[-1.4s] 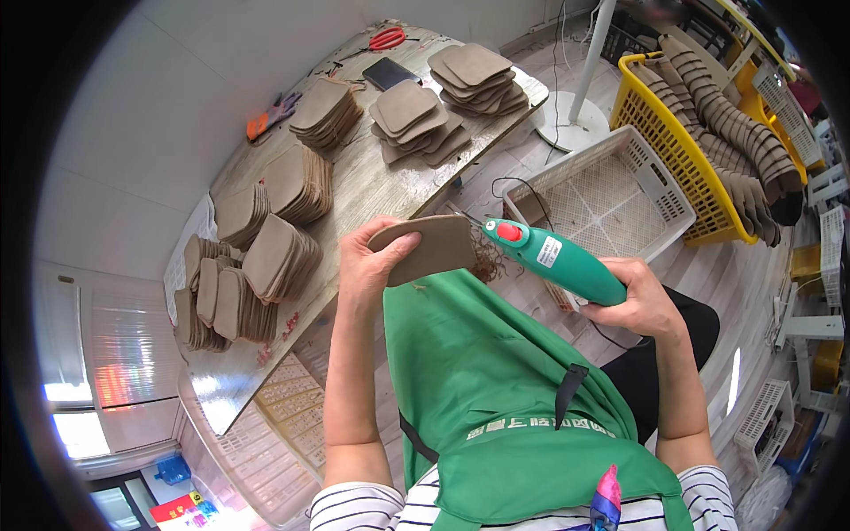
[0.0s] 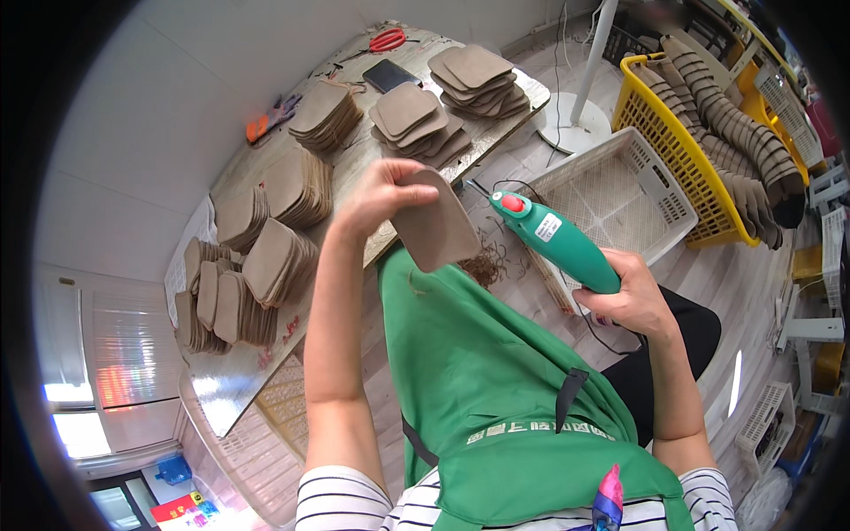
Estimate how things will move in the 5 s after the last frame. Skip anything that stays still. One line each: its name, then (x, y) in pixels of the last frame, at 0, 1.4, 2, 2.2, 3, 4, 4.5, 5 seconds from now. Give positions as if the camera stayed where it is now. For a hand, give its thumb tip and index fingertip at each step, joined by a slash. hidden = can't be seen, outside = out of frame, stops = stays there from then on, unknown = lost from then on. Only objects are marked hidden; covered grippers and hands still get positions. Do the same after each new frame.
green electric scissors: (555, 239) (540, 263) (536, 267) (531, 268) (530, 282) (558, 265) (555, 269) (537, 260)
brown fabric pad: (433, 219) (425, 99) stops
stack of brown fabric pads: (300, 190) (308, 186) (326, 215) (318, 217) stops
brown fabric pad: (284, 177) (300, 170) (326, 198) (316, 201) (406, 221) (425, 245) (438, 254) (453, 284)
left hand: (435, 197)/(437, 186) (322, 180)/(286, 193) (349, 216)/(287, 204) (326, 219)/(285, 220) (400, 234)/(401, 215) (417, 250)/(418, 226) (425, 262)/(428, 236) (434, 288)/(434, 265)
right hand: (579, 299)/(586, 284) (564, 316)/(571, 299) (559, 320)/(568, 302) (557, 322)/(565, 303) (550, 337)/(553, 317) (588, 321)/(589, 299) (590, 323)/(589, 300) (576, 315)/(575, 294)

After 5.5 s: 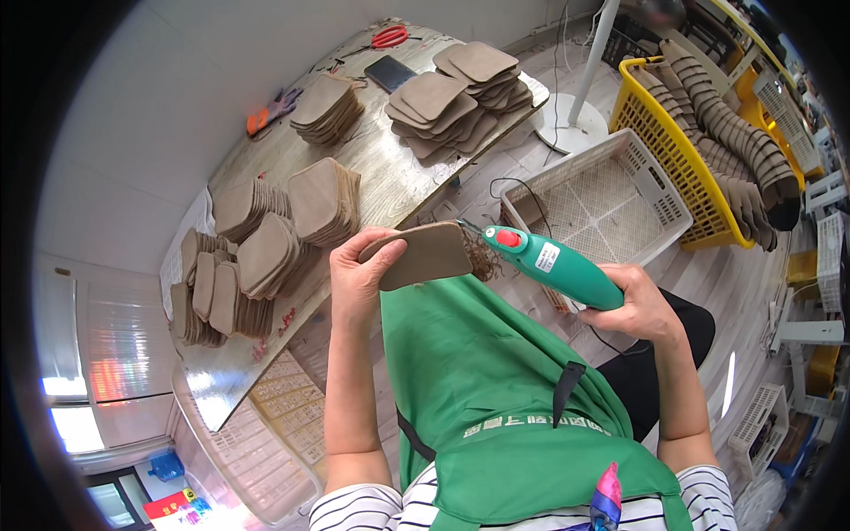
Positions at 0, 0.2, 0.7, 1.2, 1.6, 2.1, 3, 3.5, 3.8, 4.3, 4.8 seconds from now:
green electric scissors: (552, 264) (550, 269) (552, 276) (546, 285) (528, 273) (559, 230) (535, 256) (521, 269) (528, 264) (544, 253) (547, 263)
brown fabric pad: (418, 255) (422, 261) (425, 275) (430, 274) (452, 286) (426, 137) (443, 88) stops
brown fabric pad: (313, 195) (313, 195) (313, 195) (313, 195) (313, 195) (313, 195) (316, 189) (393, 203) (423, 214) (433, 236) (446, 262)
left hand: (404, 243)/(398, 237) (412, 245)/(406, 239) (421, 257)/(407, 253) (420, 251)/(413, 241) (445, 264)/(441, 247) (411, 109)/(406, 99) (320, 183)/(287, 181) (377, 197)/(380, 184) (411, 210)/(409, 193) (434, 232)/(430, 219) (447, 267)/(450, 235)
right hand: (586, 318)/(586, 294) (587, 320)/(586, 296) (590, 324)/(589, 301) (589, 326)/(591, 305) (570, 319)/(573, 298) (580, 288)/(587, 280) (557, 310)/(562, 292) (543, 327)/(542, 306) (545, 324)/(547, 305) (564, 314)/(565, 295) (588, 311)/(586, 291)

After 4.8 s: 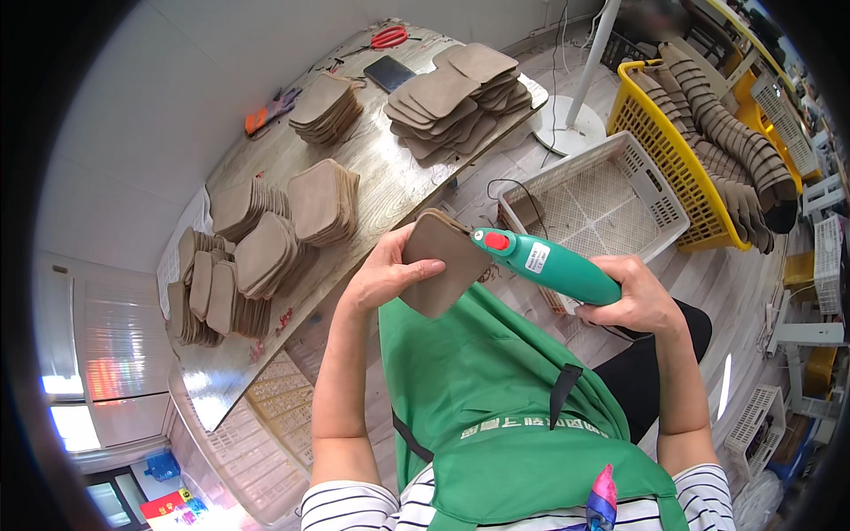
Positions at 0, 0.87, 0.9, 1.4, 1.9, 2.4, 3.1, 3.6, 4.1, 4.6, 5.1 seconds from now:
green electric scissors: (545, 264) (547, 266) (546, 266) (538, 274) (524, 262) (548, 245) (537, 256) (519, 269) (531, 247) (548, 260) (531, 248)
brown fabric pad: (444, 263) (418, 255) (418, 255) (427, 263) (451, 284) (427, 79) (434, 90) stops
brown fabric pad: (313, 196) (313, 196) (313, 196) (313, 196) (313, 196) (314, 192) (315, 187) (395, 196) (437, 219) (428, 244) (451, 271)
left hand: (444, 268)/(447, 236) (410, 243)/(404, 236) (411, 244)/(405, 237) (418, 244)/(408, 233) (453, 271)/(449, 259) (402, 50)/(376, 44) (325, 187)/(295, 188) (382, 201)/(389, 187) (434, 226)/(434, 212) (425, 249)/(426, 238) (445, 277)/(448, 256)
right hand: (585, 312)/(583, 292) (584, 318)/(580, 295) (584, 318)/(580, 295) (580, 320)/(584, 300) (570, 308)/(574, 287) (570, 300)/(575, 292) (559, 310)/(564, 293) (540, 326)/(542, 305) (547, 308)/(551, 294) (586, 311)/(583, 291) (573, 301)/(572, 280)

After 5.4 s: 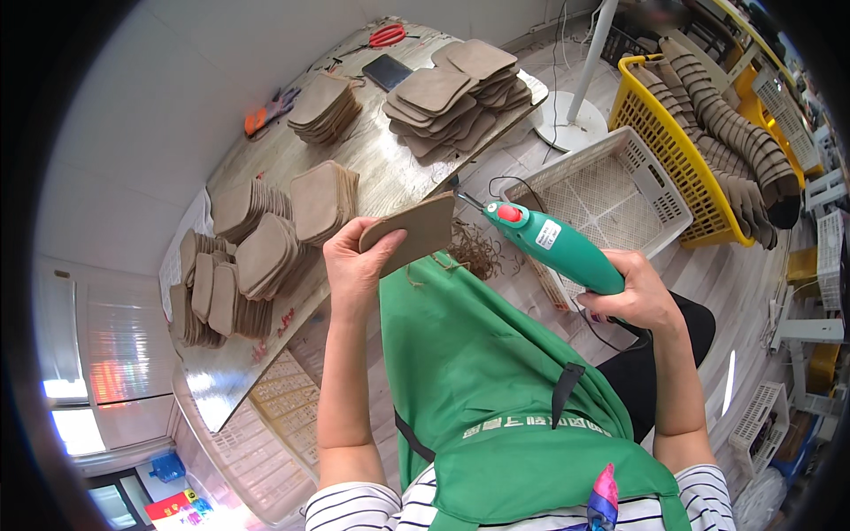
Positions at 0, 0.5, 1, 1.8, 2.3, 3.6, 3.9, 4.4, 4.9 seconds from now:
green electric scissors: (554, 246) (549, 259) (545, 259) (534, 263) (561, 226) (520, 261) (524, 263) (532, 244) (551, 258)
brown fabric pad: (409, 234) (415, 246) (404, 241) (447, 269) (427, 166) (433, 81) stops
brown fabric pad: (315, 196) (315, 196) (315, 196) (315, 196) (315, 196) (355, 186) (390, 193) (436, 220) (428, 242)
left hand: (399, 231)/(393, 225) (400, 234)/(397, 222) (385, 225)/(377, 211) (440, 250)/(437, 235) (418, 144)/(415, 123) (348, 191)/(352, 177) (382, 198)/(384, 183) (434, 225)/(434, 213) (426, 247)/(430, 231)
right hand: (585, 303)/(585, 284) (584, 311)/(584, 289) (582, 315)/(577, 287) (577, 311)/(579, 289) (584, 282)/(588, 276) (543, 320)/(544, 300) (545, 324)/(542, 299) (550, 312)/(549, 291) (587, 312)/(587, 289)

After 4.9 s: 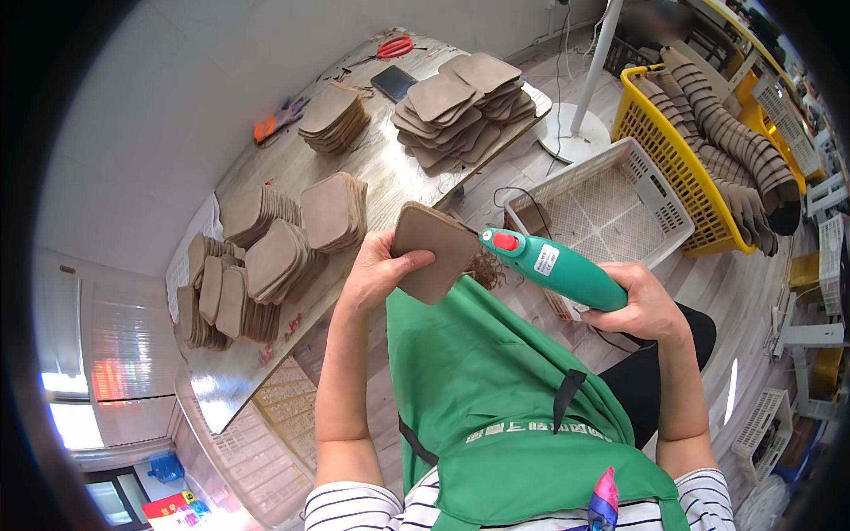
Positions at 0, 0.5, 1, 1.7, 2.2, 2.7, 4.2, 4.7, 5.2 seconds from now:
green electric scissors: (552, 267) (537, 257) (554, 267) (540, 274) (564, 236) (554, 259) (533, 255) (552, 267) (540, 259)
brown fabric pad: (434, 251) (455, 272) (416, 248) (444, 271) (452, 206) (440, 95) stops
brown fabric pad: (325, 207) (325, 207) (325, 207) (325, 207) (325, 207) hidden (438, 230) (437, 254) (445, 271)
left hand: (432, 255)/(436, 240) (432, 281)/(442, 260) (396, 234)/(393, 225) (436, 252)/(433, 242) (445, 185)/(449, 167) (354, 146)/(325, 144) (435, 233)/(437, 222) (432, 256)/(437, 245) (436, 273)/(434, 253)
right hand: (588, 319)/(587, 296) (575, 312)/(576, 291) (587, 320)/(586, 300) (579, 322)/(580, 301) (586, 297)/(590, 285) (572, 310)/(580, 296) (550, 318)/(550, 302) (589, 318)/(587, 300) (577, 312)/(578, 293)

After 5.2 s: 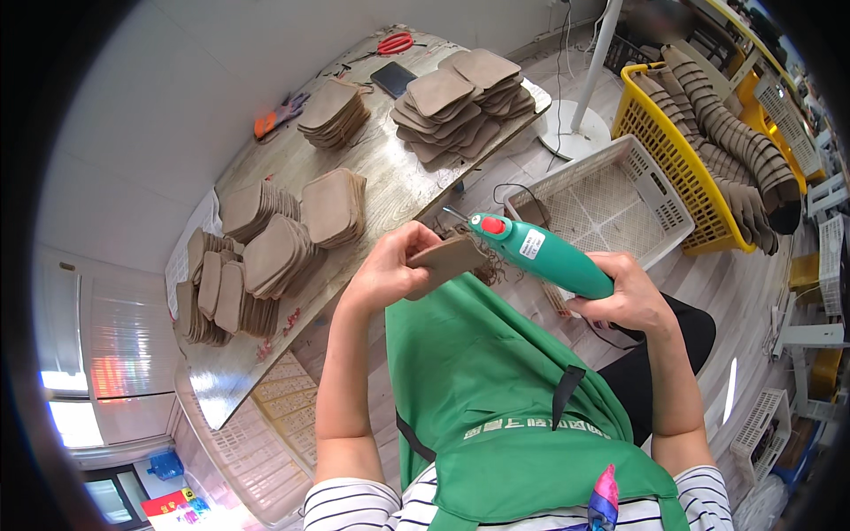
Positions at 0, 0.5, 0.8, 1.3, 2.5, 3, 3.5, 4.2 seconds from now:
green electric scissors: (539, 254) (548, 261) (544, 265) (533, 269) (547, 253) (528, 262) (513, 268) (539, 251)
brown fabric pad: (444, 265) (417, 243) (421, 250) (439, 264) (435, 92) stops
brown fabric pad: (327, 203) (327, 203) (327, 203) (327, 203) (327, 203) (328, 189) (397, 198) (433, 228)
left hand: (435, 267)/(433, 247) (404, 230)/(397, 227) (411, 235)/(405, 228) (441, 251)/(433, 243) (359, 193)/(329, 193) (340, 188)/(310, 188) (389, 205)/(395, 194) (439, 236)/(436, 224)
right hand: (576, 307)/(577, 288) (582, 314)/(583, 293) (583, 317)/(583, 295) (575, 315)/(581, 296) (567, 305)/(571, 289) (551, 313)/(558, 297) (533, 323)/(535, 303) (562, 308)/(562, 288)

